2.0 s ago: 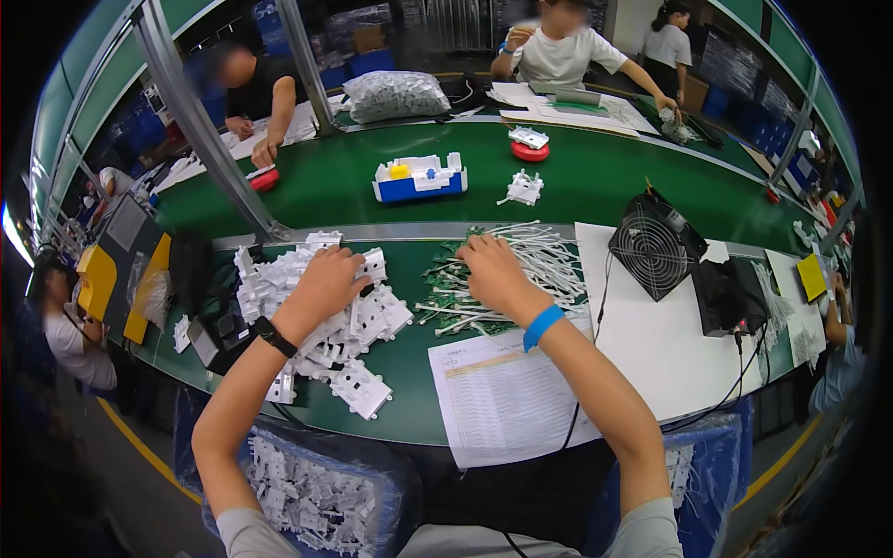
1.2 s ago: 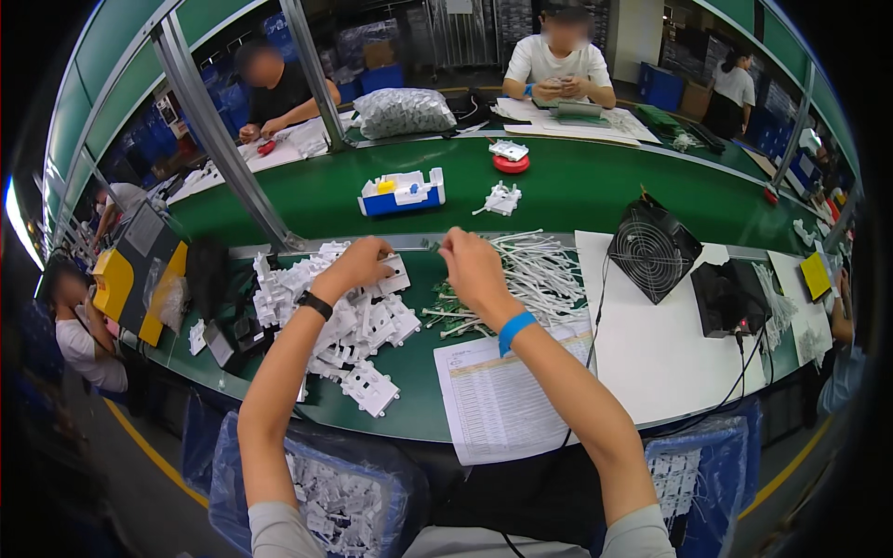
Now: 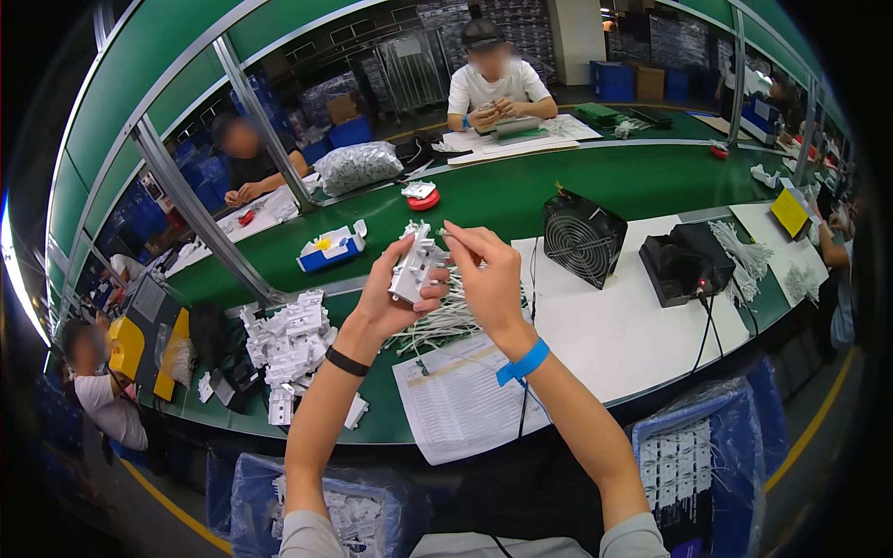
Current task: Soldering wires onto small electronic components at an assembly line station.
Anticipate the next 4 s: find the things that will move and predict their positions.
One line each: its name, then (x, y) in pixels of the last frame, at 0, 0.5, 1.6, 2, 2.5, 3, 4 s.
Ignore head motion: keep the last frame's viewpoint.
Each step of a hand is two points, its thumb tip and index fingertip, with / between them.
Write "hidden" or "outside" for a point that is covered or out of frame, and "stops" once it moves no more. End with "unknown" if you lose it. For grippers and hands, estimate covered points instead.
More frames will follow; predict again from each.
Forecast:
white plastic housing: (416, 269) (437, 279) (480, 314) (514, 284) (573, 325) (585, 354) (590, 341)
small green circuit board with white wire: (442, 232) (459, 256) (492, 292) (527, 277) (589, 313) (600, 349) (598, 335)
black soldering iron: hidden hidden hidden hidden hidden (688, 257) (667, 312)
left hand: (407, 231)/(447, 253) (432, 240)/(467, 263) (489, 300)/(491, 301) (522, 264)/(521, 268) (584, 320)/(590, 299) (595, 350)/(600, 328) (587, 363)/(598, 343)
right hand: (452, 245)/(448, 223) (463, 267)/(463, 250) (499, 293)/(497, 289) (536, 303)/(536, 299) (635, 298)/(637, 298) (674, 253)/(677, 253) (674, 299)/(672, 307)

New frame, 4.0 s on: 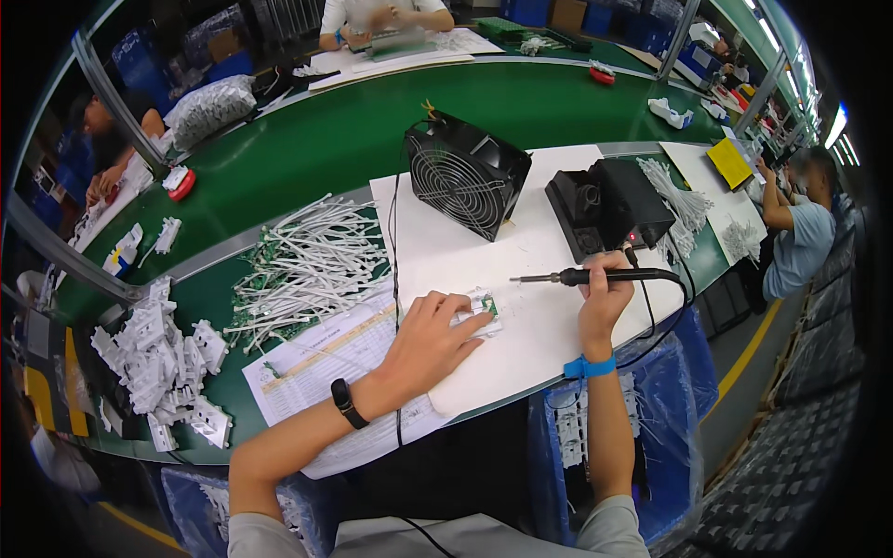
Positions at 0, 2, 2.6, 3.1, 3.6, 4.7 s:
white plastic housing: (477, 314) (467, 306) (463, 304) (471, 301) (479, 327) (489, 291)
small green circuit board with white wire: (488, 306) (483, 305) (481, 303) (482, 295) (488, 312) (495, 271)
black soldering iron: (583, 276) (568, 290) (560, 294) (583, 280) (590, 259) (568, 285)
left hand: (476, 342)/(489, 318) (463, 335)/(480, 299) (460, 330)/(477, 296) (464, 331)/(477, 291) (451, 349)/(479, 320) (492, 331)/(486, 296)
right hand: (592, 261)/(589, 270) (567, 279)/(570, 285) (551, 287)/(556, 292) (580, 268)/(580, 275) (589, 250)/(585, 245) (564, 270)/(572, 284)

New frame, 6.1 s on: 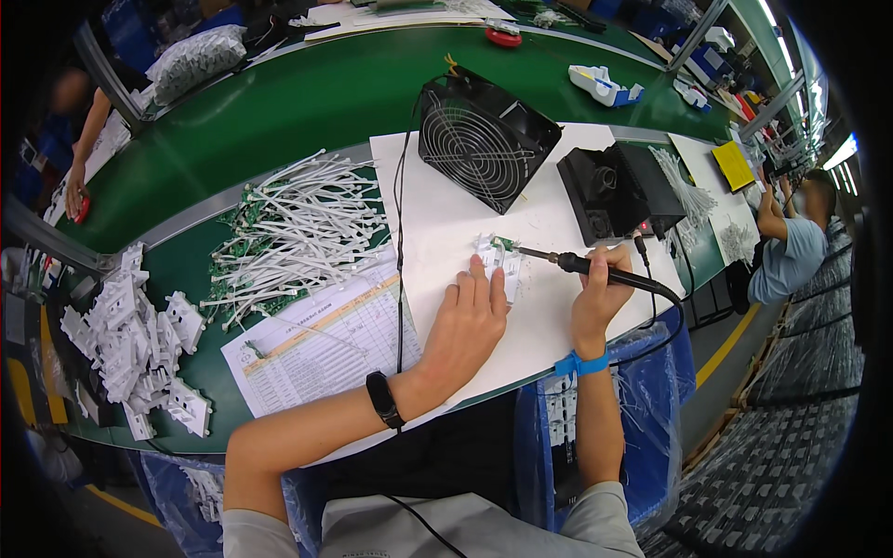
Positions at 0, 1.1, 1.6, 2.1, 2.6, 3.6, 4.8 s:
white plastic housing: (498, 265) (498, 263) (495, 261) (500, 265) (114, 193) (62, 274) (62, 274)
black soldering iron: (590, 268) (605, 273) (650, 192) (624, 197) hidden hidden hidden
white plastic housing: (184, 321) (184, 321) (184, 321) (184, 321) (184, 321) (184, 323) (249, 290)
small green circuit board with white wire: (254, 349) (254, 349) (254, 349) (254, 349) (254, 349) (244, 345) (324, 274)
left hand: (498, 308)/(492, 269) (498, 307)/(494, 269) (501, 304)/(496, 267) (508, 308)/(506, 269) (195, 143)/(189, 144) (212, 320)/(196, 272) (259, 244)/(266, 234)
right hand: (599, 251)/(595, 266) (615, 255)/(612, 272) (642, 174)/(644, 187) (610, 180)/(622, 189) (598, 319)/(595, 317) (252, 340)/(243, 334) (331, 264)/(327, 269)

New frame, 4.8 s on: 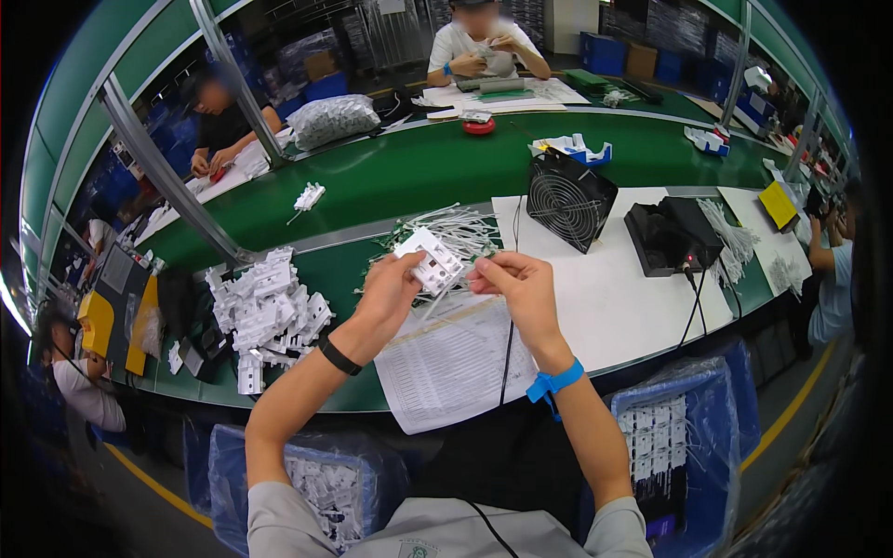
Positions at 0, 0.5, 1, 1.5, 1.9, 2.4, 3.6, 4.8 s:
white plastic housing: (430, 261) (445, 266) (450, 265) (457, 266) (466, 274) (489, 291) (575, 281) (582, 300)
small green circuit board with white wire: (472, 268) (466, 283) (469, 287) (470, 293) (473, 300) (498, 302) (570, 272) (586, 302)
left hand: (420, 251)/(422, 248) (434, 259)/(438, 254) (434, 260)/(433, 253) (440, 264)/(438, 252) (447, 274)/(444, 257) (460, 289)/(455, 270) (565, 276)/(565, 267) (576, 297)/(577, 280)
right hand: (480, 259)/(474, 265) (473, 281)/(464, 292) (476, 288)/(482, 308) (477, 293)/(469, 300) (480, 301)/(475, 306) (502, 308)/(491, 301) (551, 316)/(552, 296) (676, 265)/(672, 260)

